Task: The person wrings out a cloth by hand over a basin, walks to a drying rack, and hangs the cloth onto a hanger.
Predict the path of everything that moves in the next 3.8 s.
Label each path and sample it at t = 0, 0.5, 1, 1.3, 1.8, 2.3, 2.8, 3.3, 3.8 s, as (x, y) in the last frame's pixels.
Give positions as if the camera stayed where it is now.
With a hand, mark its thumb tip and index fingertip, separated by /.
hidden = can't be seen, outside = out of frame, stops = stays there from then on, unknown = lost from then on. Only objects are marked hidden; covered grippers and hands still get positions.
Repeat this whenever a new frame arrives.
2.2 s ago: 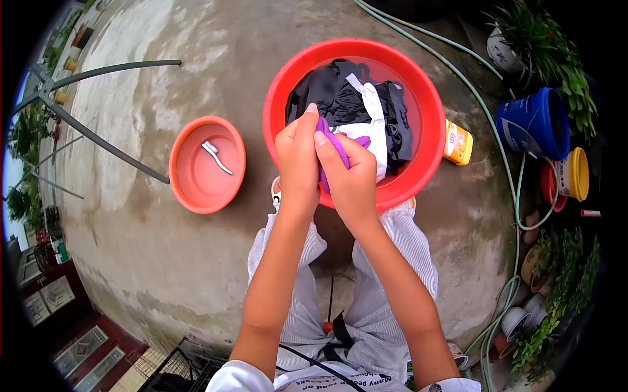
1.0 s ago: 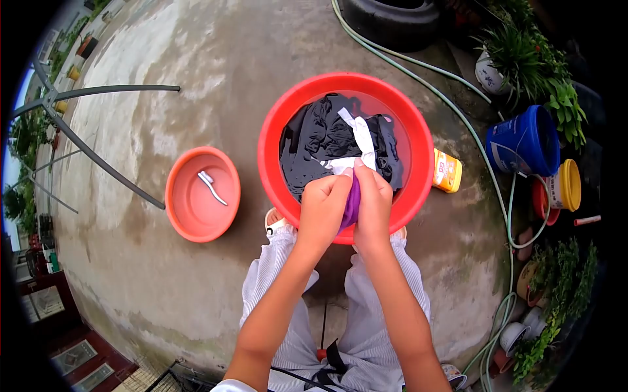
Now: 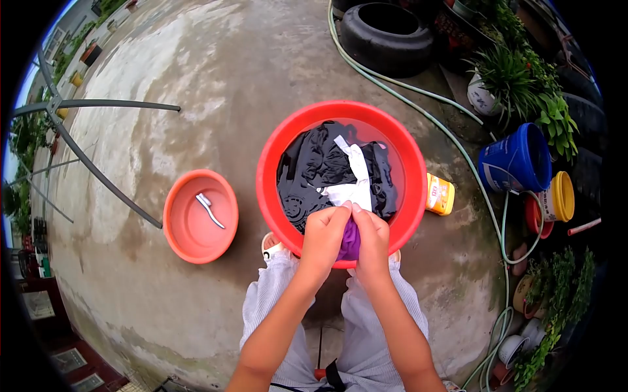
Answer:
purple cloth glove: (349, 238) (358, 238) (354, 241) (336, 248) (331, 256) (350, 277) (384, 273) (394, 307) (389, 380)
left hand: (346, 202)/(346, 229) (356, 213)/(352, 238) (351, 208)/(350, 232) (331, 201)/(328, 232) (325, 199)/(328, 226) (365, 226)/(367, 241) (393, 237)/(400, 241) (415, 284)/(423, 279) outside/(409, 376)
right hand: (357, 206)/(348, 222) (364, 207)/(357, 221) (360, 207)/(349, 219) (345, 224)/(330, 234) (340, 223)/(332, 241) (379, 226)/(364, 236) (428, 226)/(411, 213) (450, 263)/(436, 250) (464, 363)/(458, 352)

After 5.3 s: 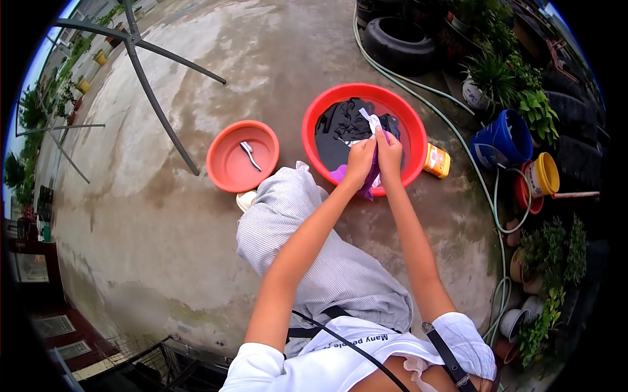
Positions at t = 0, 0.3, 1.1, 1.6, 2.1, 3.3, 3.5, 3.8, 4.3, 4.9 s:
purple cloth glove: (373, 167) (359, 165) (378, 195) (382, 182) (376, 195) (391, 201) (380, 201) (382, 203) (371, 197) (375, 190)
left hand: (373, 137)/(379, 149) (356, 133)/(359, 149) (379, 157)/(384, 169) (376, 158)/(378, 172) (380, 157)/(378, 174) (398, 174)/(400, 188) (381, 164)/(381, 179) (379, 163)/(383, 179) (368, 160)/(371, 172) (372, 161)/(376, 173)
right hand: (379, 128)/(376, 141) (362, 148)/(356, 154) (389, 165)/(382, 178) (383, 180)/(377, 190) (383, 180)/(374, 189) (405, 169)/(395, 178) (391, 179)/(383, 190) (388, 173)/(382, 185) (375, 178)/(370, 190) (379, 180)/(375, 187)

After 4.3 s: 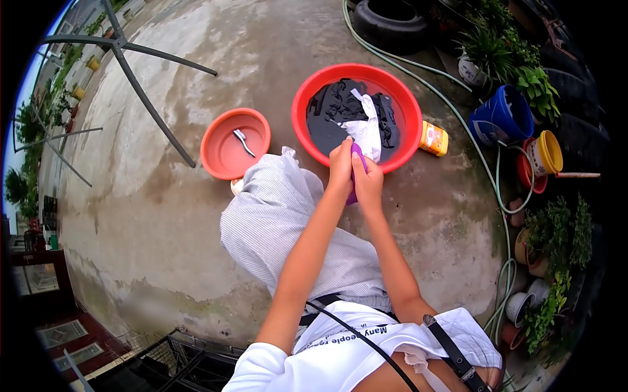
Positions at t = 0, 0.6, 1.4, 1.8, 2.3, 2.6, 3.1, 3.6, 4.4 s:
purple cloth glove: (354, 174) (358, 167) (368, 177) (359, 179) (357, 174) (362, 175) (364, 175) (360, 176) (359, 170)
left hand: (349, 136)/(353, 148) (354, 137)/(359, 149) (363, 140)/(374, 151) (353, 138)/(360, 147) (351, 140)/(357, 153) (353, 141)/(363, 145) (356, 140)/(364, 146) (352, 137)/(362, 147) (352, 133)/(363, 141)
right hand: (356, 154)/(352, 167) (360, 156)/(357, 164) (375, 140)/(371, 152) (361, 148)/(361, 159) (354, 157)/(357, 166) (363, 141)/(366, 153) (365, 141)/(367, 154) (361, 146)/(362, 159) (363, 138)/(363, 150)

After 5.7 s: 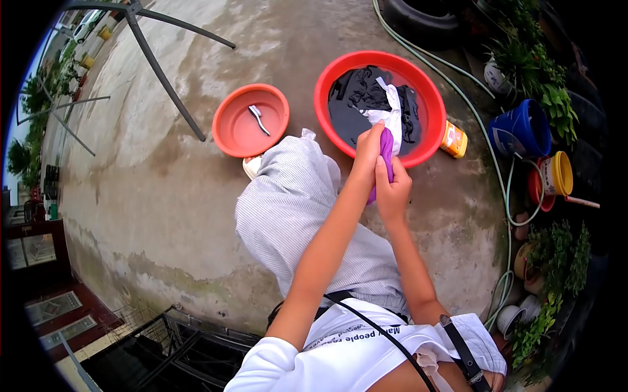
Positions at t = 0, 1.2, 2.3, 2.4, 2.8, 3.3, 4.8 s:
purple cloth glove: (386, 159) (401, 176) (404, 175) (403, 175) (399, 179) (396, 170) (381, 177)
left hand: (380, 121)/(385, 135) (401, 139)/(410, 150) (407, 145)/(414, 157) (405, 142)/(411, 155) (402, 139)/(405, 153) (395, 134)/(400, 150) (395, 132)/(400, 148)
right hand: (381, 159)/(381, 171) (411, 145)/(408, 155) (416, 145)/(410, 155) (415, 146)/(409, 156) (410, 150)/(405, 160) (403, 151)/(398, 161) (407, 141)/(399, 151)

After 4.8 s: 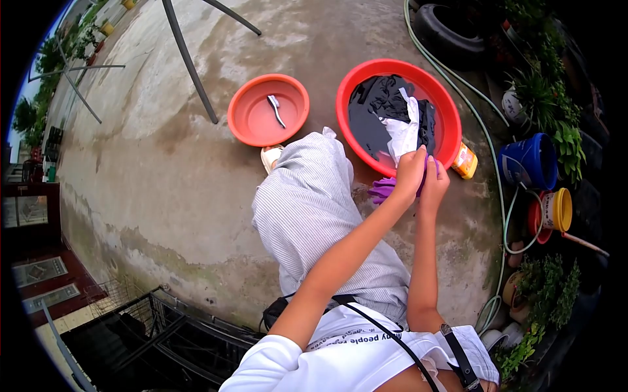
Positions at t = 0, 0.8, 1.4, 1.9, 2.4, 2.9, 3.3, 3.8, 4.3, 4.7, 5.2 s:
purple cloth glove: (402, 188) (385, 185) (408, 180) (387, 186) (387, 187) (385, 188) (386, 194) (387, 195) (386, 193) stops
left hand: (422, 147)/(424, 163) (418, 142)/(422, 159) (410, 138)/(414, 151) (418, 143)/(420, 158) (421, 144)/(423, 159) (427, 147)/(426, 165) (420, 145)/(420, 164) stops
right hand: (433, 158)/(423, 166) (428, 158)/(420, 161) (420, 157)/(413, 168) (427, 156)/(419, 159) (431, 154)/(424, 164) (432, 157)/(422, 165) (428, 169)/(418, 171) (430, 170)/(419, 169) (429, 167)/(419, 169) stops

